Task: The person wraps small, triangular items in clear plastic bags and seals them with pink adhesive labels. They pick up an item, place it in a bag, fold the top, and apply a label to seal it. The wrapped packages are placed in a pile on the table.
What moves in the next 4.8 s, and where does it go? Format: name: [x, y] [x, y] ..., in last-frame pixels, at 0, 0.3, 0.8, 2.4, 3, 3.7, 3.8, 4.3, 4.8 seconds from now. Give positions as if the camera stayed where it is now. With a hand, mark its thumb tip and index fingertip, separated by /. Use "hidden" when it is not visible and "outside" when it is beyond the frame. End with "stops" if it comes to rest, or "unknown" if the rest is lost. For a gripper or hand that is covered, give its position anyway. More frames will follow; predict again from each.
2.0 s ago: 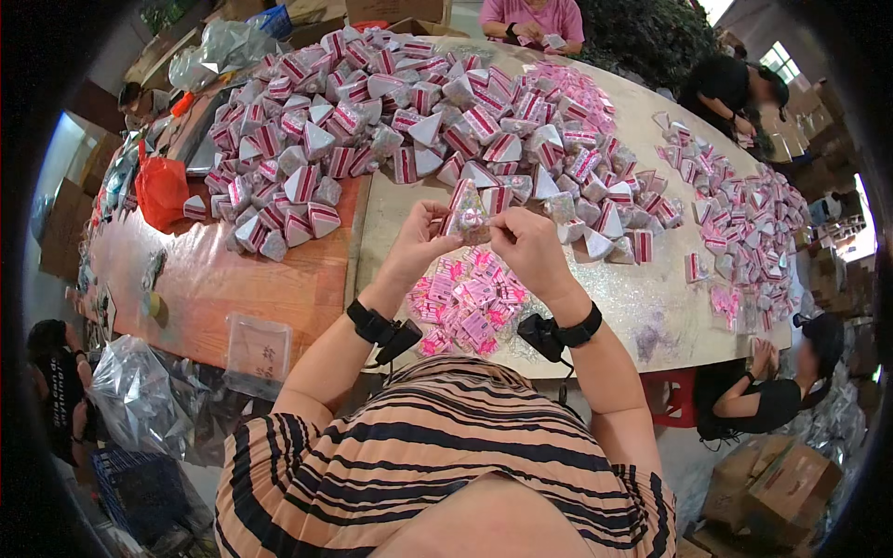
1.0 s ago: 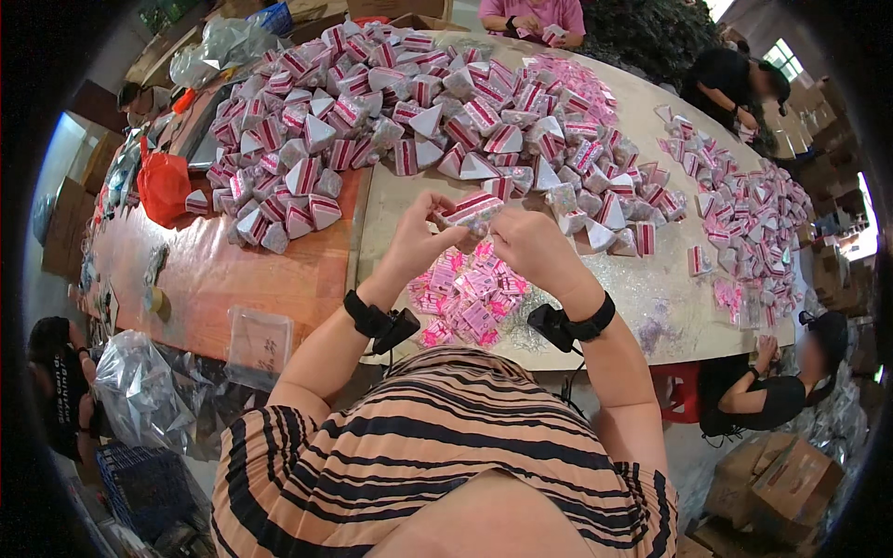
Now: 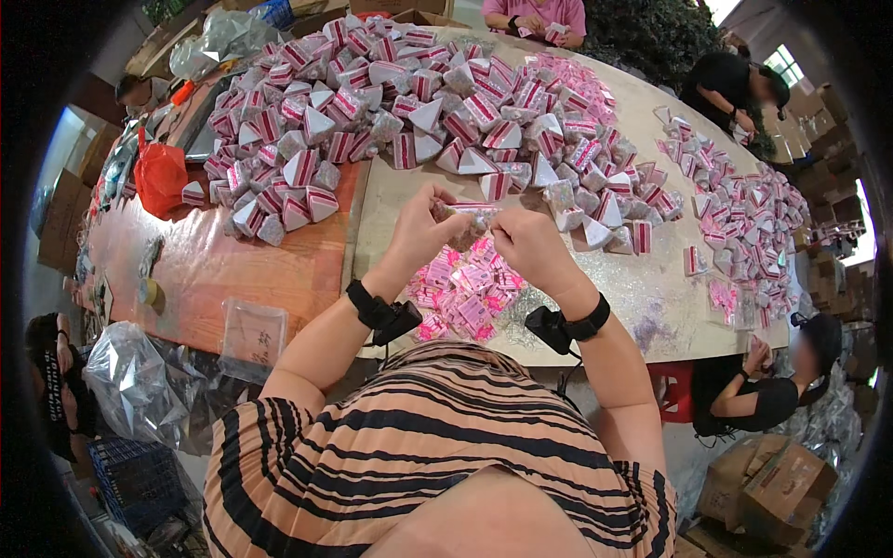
right hand: [498, 232]/[504, 233] [501, 234]/[499, 230] [507, 241]/[503, 237] [503, 242]/[502, 237] [500, 233]/[501, 230] [500, 240]/[498, 235] [500, 243]/[499, 239] [499, 248]/[499, 242] [495, 252]/[496, 246]

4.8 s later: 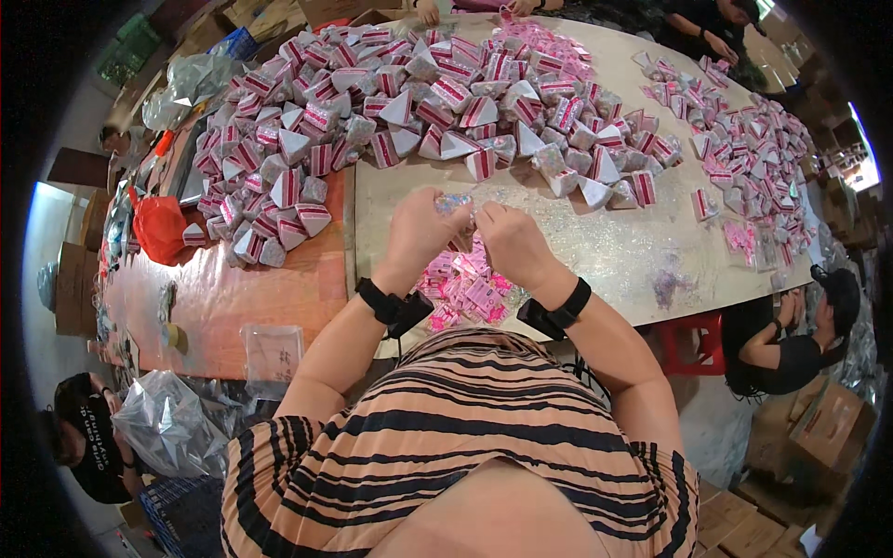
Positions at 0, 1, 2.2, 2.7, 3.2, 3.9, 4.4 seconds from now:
left hand: [466, 206]/[437, 195] [465, 201]/[458, 197] [461, 269]/[453, 254] [467, 279]/[461, 264] [463, 291]/[457, 275] [467, 294]/[464, 278] [473, 302]/[469, 282]
right hand: [485, 232]/[485, 225] [491, 225]/[490, 220] [643, 252]/[645, 248] [578, 324]/[590, 302] [584, 326]/[592, 305] [553, 340]/[556, 325] [555, 342]/[557, 340]

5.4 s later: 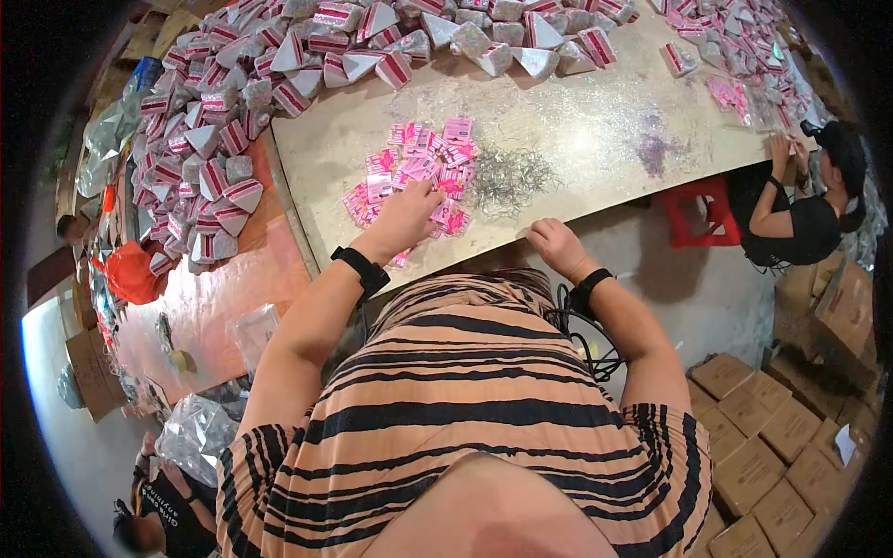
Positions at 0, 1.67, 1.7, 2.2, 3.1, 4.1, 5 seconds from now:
wrapped triangular cake-slice toy: [393, 70] [393, 70] [393, 70] [393, 70] [393, 70] [393, 70] [413, 49]
small pink label: hidden [384, 114] [384, 118] [412, 131] [638, 82] stops
small pink label: hidden hidden hidden hidden [375, 136] [396, 131] hidden
left hand: [430, 223]/[439, 197] [348, 128]/[373, 143] [343, 129]/[369, 143] [339, 148]/[329, 135] [365, 147]/[360, 149] [388, 141]/[379, 134] [417, 65]/[406, 56]
right hand: [536, 243]/[530, 233] [424, 164]/[409, 160] [422, 166]/[407, 163] [397, 152]/[377, 144] [392, 129]/[386, 126] [406, 130]/[407, 134] [459, 97]/[460, 93]

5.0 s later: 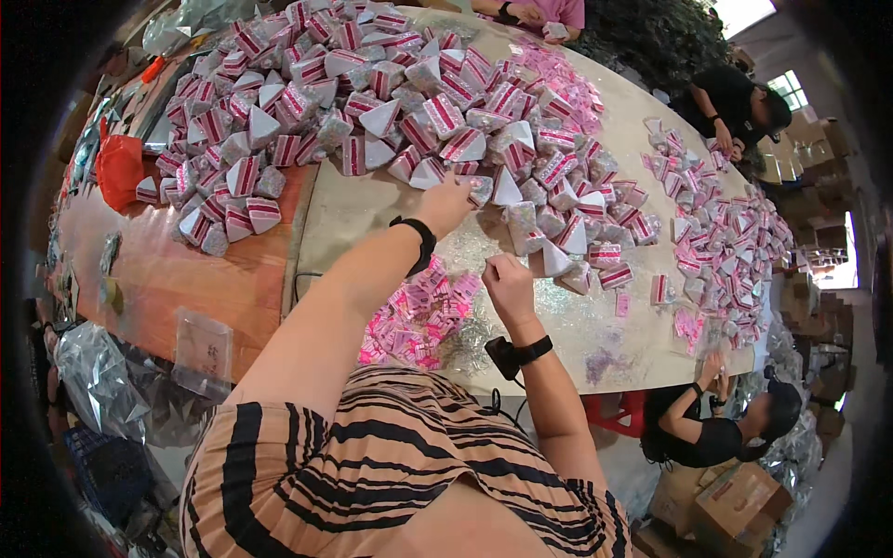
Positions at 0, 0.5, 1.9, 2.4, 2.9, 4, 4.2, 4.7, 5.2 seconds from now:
wrapped triangular cake-slice toy: [476, 188] [461, 220] [440, 240] [442, 240] [433, 244] [442, 282] [437, 299] hidden hidden
left hand: [470, 205]/[467, 191] [443, 226]/[435, 204] [426, 265]/[422, 243] [429, 267]/[429, 245] [431, 259]/[416, 231] [430, 263]/[416, 244] [433, 274]/[421, 266] [285, 207]/[264, 198] [168, 234]/[148, 238]
right hand: [488, 266]/[491, 264] [477, 247]/[482, 246] [471, 271]/[476, 268] [470, 270]/[474, 267] [469, 270]/[475, 266] [454, 277]/[462, 285] [454, 286]/[461, 293] [715, 278]/[724, 277] [303, 236]/[276, 182]

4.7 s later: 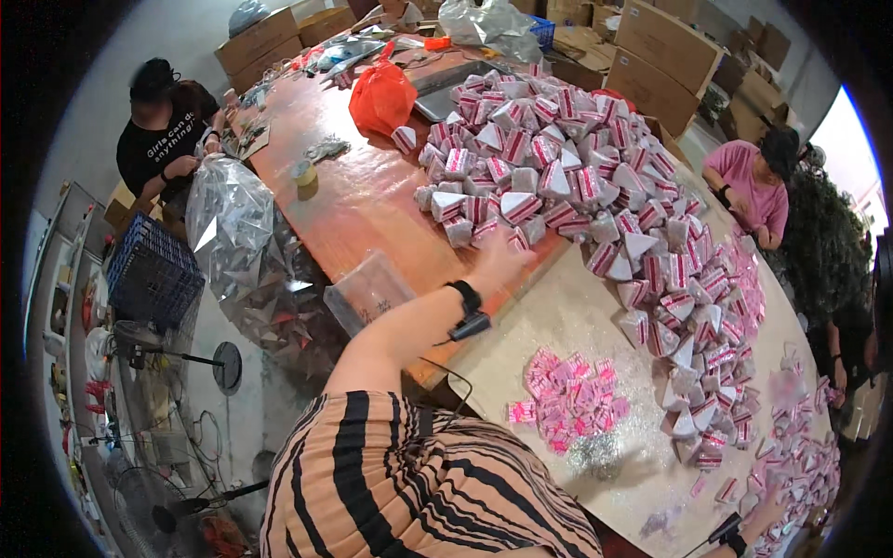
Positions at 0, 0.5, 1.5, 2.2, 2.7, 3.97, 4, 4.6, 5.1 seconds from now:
heap of wrapped cake-slice toys: [502, 179] [502, 179] [488, 180] [519, 202] [511, 192] [566, 229] [566, 230] [571, 262] [576, 265]
wrapped triangular cake-slice toy: hidden hidden hidden hidden hidden [436, 184] [436, 184] [436, 184] [446, 206]
wrapped triangular cake-slice toy: hidden hidden hidden hidden [406, 257] [406, 257] [406, 257] [412, 254] [507, 286]
left hand: [529, 257]/[513, 237] [391, 191]/[366, 178] [444, 161]/[433, 144] [472, 188]/[461, 167] [416, 172]/[400, 150] [506, 215]/[507, 185] [501, 212]/[503, 175] [399, 263]/[415, 248] [445, 212]/[447, 200]
right hand: [775, 483]/[780, 484] [533, 289]/[541, 235] [453, 221]/[437, 207] [523, 250]/[514, 242] [441, 257]/[424, 221] [539, 261]/[543, 224] [538, 258]/[544, 221] [480, 273]/[487, 246] [610, 271]/[637, 247]

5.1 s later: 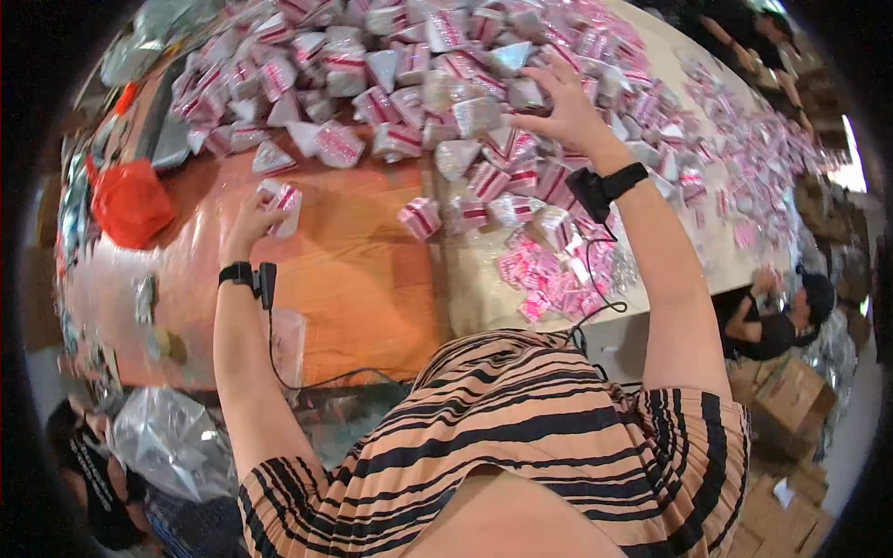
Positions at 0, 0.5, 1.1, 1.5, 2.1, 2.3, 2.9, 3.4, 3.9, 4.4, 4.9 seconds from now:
wrapped triangular cake-slice toy: [283, 209] [315, 198] [309, 200] [415, 172] hidden hidden hidden hidden hidden hidden hidden
small pink label: hidden hidden hidden hidden hidden hidden hidden [589, 234] [604, 244] [629, 201] [606, 215]
left hand: [286, 210]/[275, 197] [320, 199]/[309, 183] [293, 193]/[291, 187] [387, 182]/[368, 154] [550, 221]/[560, 192] [552, 223]/[561, 193] [623, 226]/[621, 227] [561, 262]/[559, 252] [595, 250]/[587, 247] [604, 210]/[605, 200] [606, 214]/[604, 206]
right hand: [516, 119]/[525, 73] [549, 239]/[563, 209] [575, 233]/[585, 203] [625, 246]/[625, 239] [610, 236]/[611, 232] [618, 233]/[617, 230] [633, 225]/[635, 220] [600, 249]/[597, 243] [620, 257]/[614, 251] [644, 215]/[647, 211] [606, 221]/[601, 219]

